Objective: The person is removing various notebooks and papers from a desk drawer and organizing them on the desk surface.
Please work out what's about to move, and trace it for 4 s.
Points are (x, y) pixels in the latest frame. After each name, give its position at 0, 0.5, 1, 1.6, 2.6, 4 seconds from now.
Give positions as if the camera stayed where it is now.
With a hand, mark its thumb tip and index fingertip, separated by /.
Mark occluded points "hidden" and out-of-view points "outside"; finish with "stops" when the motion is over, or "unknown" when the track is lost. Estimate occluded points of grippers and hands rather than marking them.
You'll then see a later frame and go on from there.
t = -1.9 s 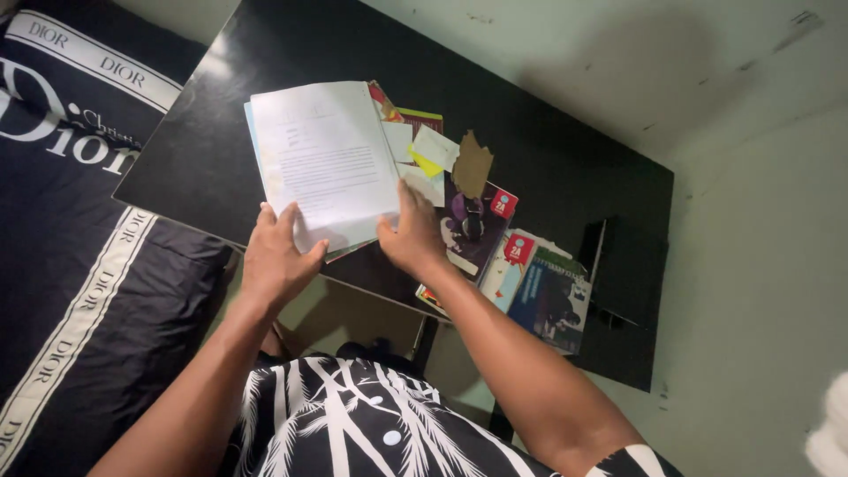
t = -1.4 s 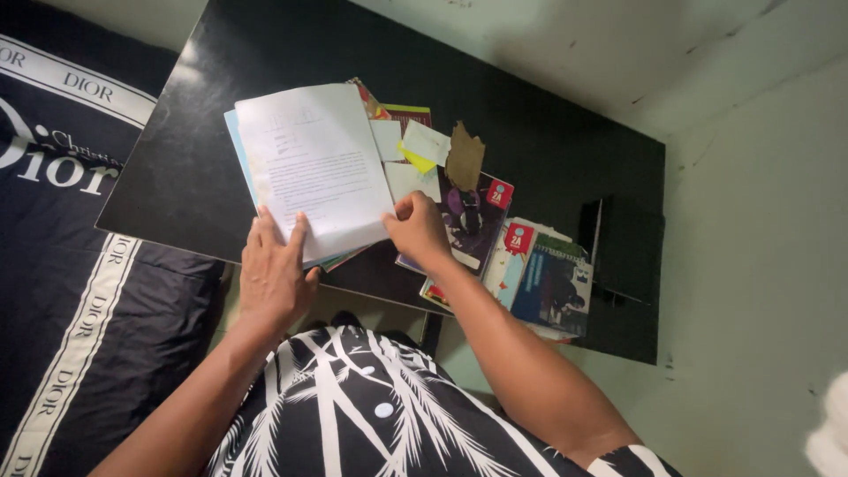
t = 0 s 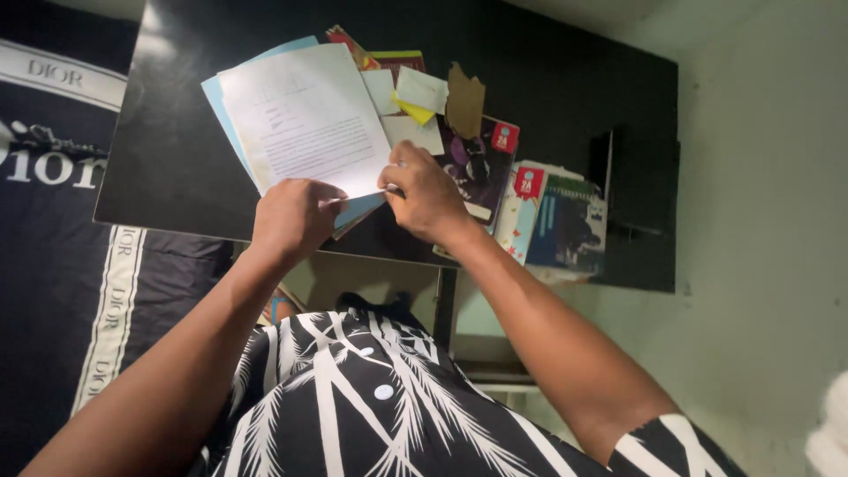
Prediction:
white printed paper sheets: (305, 126) (288, 122) (256, 121) (255, 129) (253, 110) (278, 117)
left hand: (338, 203)/(342, 200) (305, 205)/(298, 205) (252, 216)/(255, 215) (269, 209)/(250, 203) (285, 201)/(253, 189) (293, 209)/(290, 223)
right hand: (390, 190)/(385, 176) (359, 184)/(374, 185) (336, 197)/(353, 193) (341, 191)/(365, 187) (329, 188)/(356, 175) (349, 185)/(349, 187)

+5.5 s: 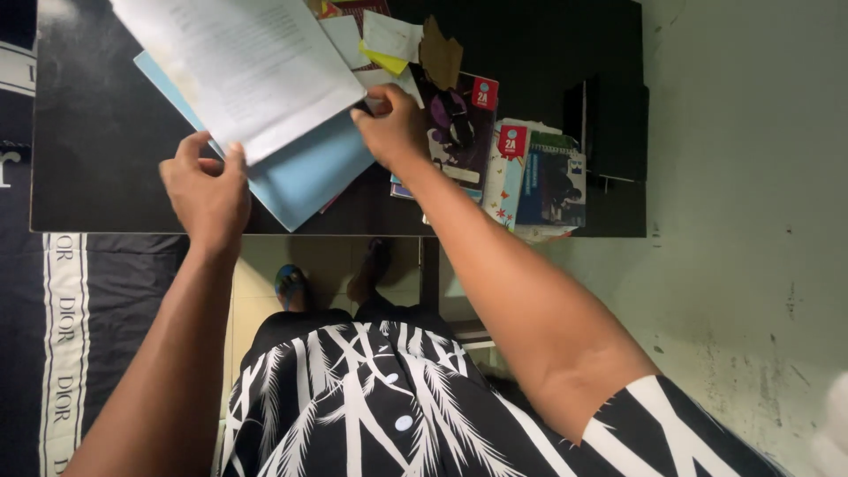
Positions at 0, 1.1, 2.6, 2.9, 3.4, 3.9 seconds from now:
light blue document with black spine: (302, 170) (275, 155) (288, 145) (292, 147) (298, 151) (280, 168)
left hand: (239, 154)/(210, 149) (255, 193)/(265, 173) (280, 184)/(281, 184) (280, 164)/(272, 164) (281, 172)/(266, 174) (269, 217)/(242, 208)
right hand: (355, 113)/(369, 98) (363, 168)/(343, 150) (330, 160)/(332, 160) (317, 162)/(340, 153) (356, 157)/(364, 155) (358, 195)/(371, 173)

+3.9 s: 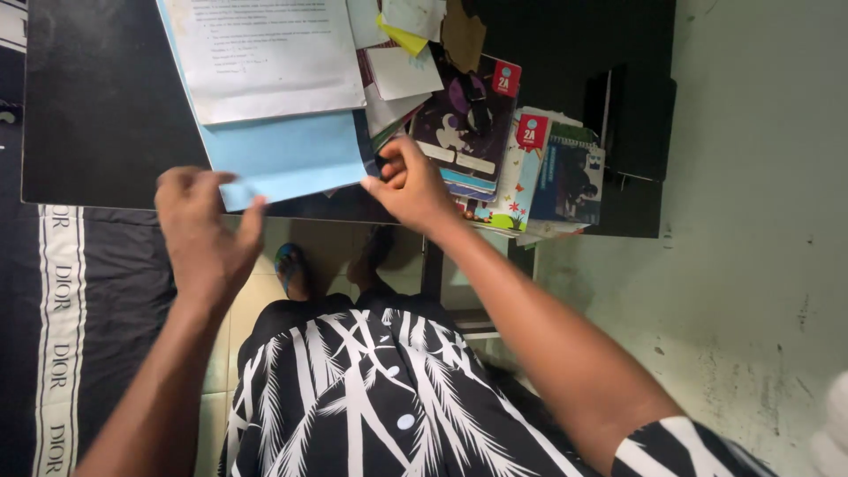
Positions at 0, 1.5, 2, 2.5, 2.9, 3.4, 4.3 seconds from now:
white printed paper sheets: (268, 53) (268, 53) (227, 48) (207, 52) (210, 80) (260, 119) (366, 178)
light blue document with black spine: (285, 156) (318, 164) (294, 187) (294, 187) (301, 208) (323, 231) (355, 280)
left hand: (272, 206)/(244, 196) (264, 189)/(273, 210) (218, 142)/(213, 144) (220, 158)/(226, 174) (230, 162)/(231, 164) (264, 180)/(243, 159) (306, 188)/(281, 179)
right hand: (364, 186)/(379, 163) (389, 144)/(392, 153) (329, 88)/(360, 84) (335, 112)/(367, 105) (344, 134)/(375, 128) (369, 189)/(386, 181) (393, 203)/(387, 195)

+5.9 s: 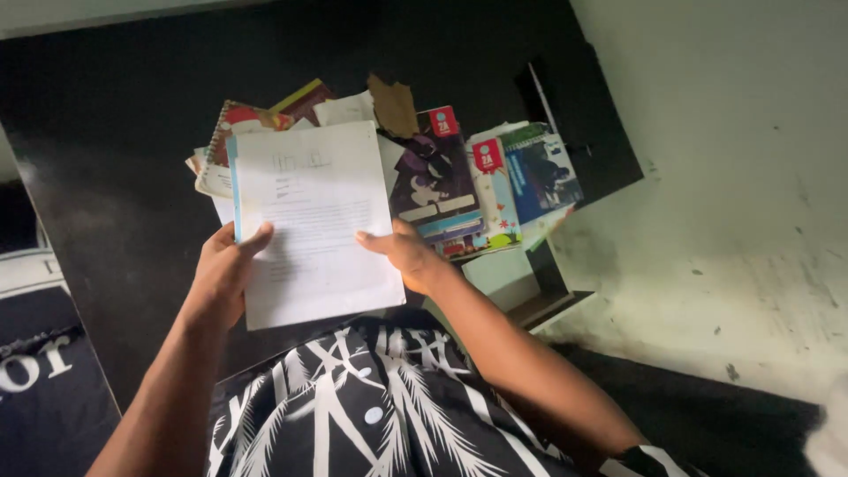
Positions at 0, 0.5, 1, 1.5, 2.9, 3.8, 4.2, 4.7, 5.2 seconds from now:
light blue document with black spine: (233, 186) (234, 177) (236, 165) (287, 201) (470, 42) (455, 17) (386, 117) (398, 224) (575, 367)
left hand: (267, 230)/(266, 227) (258, 226)/(240, 223) (245, 188)/(248, 187) (221, 203)/(209, 184) (331, 93)/(336, 102) (348, 144)/(346, 156) (265, 110)/(285, 131) (340, 198)/(345, 204) (486, 305)/(483, 290)
right hand: (358, 237)/(354, 229) (351, 232)/(346, 218) (290, 317)/(284, 241) (338, 212)/(333, 191) (482, 70)/(476, 61) (460, 55)/(463, 50) (429, 132)/(421, 121) (433, 250)/(435, 225) (594, 382)/(577, 343)

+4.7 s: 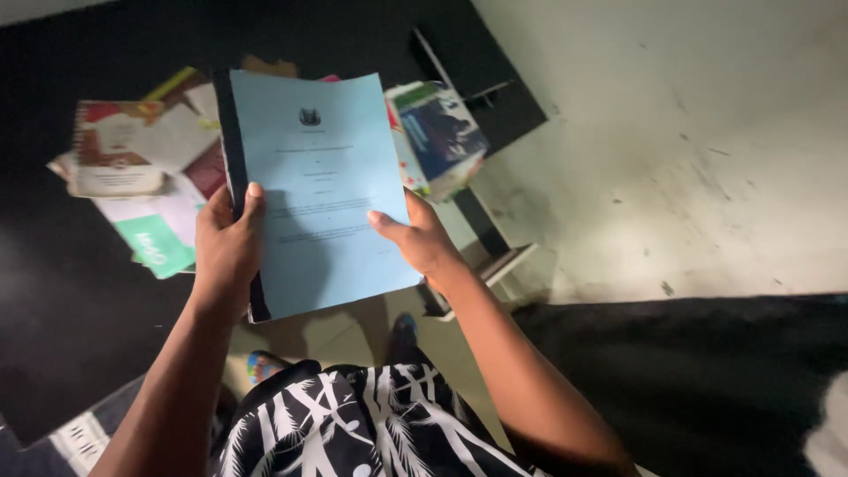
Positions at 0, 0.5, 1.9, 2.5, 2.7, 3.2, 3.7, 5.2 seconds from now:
light blue document with black spine: (318, 192) (465, 254) (550, 297) (488, 266) (483, 262) (473, 255) (462, 250) (465, 244)
left hand: (257, 188)/(266, 195) (437, 256)/(432, 243) (528, 323)/(511, 328) (476, 287)/(460, 287) (470, 286)/(454, 284) (462, 285)/(443, 278) (454, 280)/(435, 278) (472, 286)/(439, 266)
right hand: (371, 217)/(368, 193) (554, 296)/(532, 267) (606, 297)/(587, 287) (531, 269)/(526, 261) (524, 264)/(519, 255) (517, 268)/(518, 254) (504, 264)/(500, 248) (500, 256)/(499, 251)

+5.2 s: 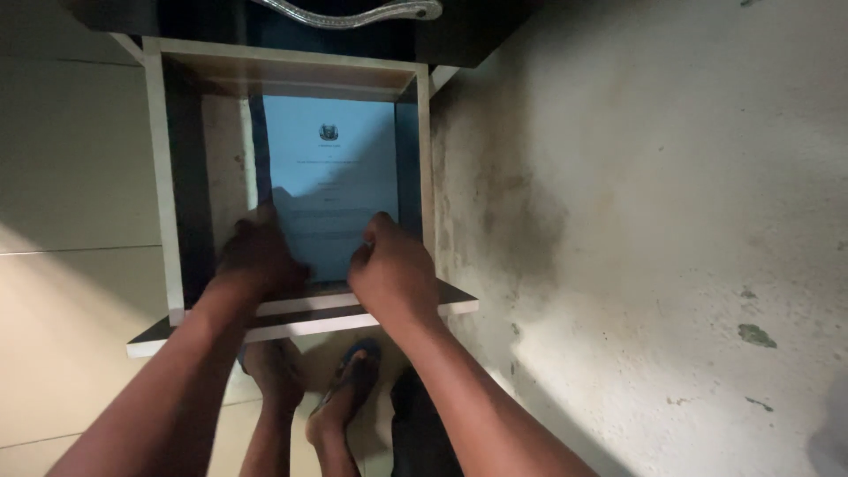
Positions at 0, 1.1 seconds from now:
left hand: (310, 274)/(267, 209) (321, 235)/(281, 167)

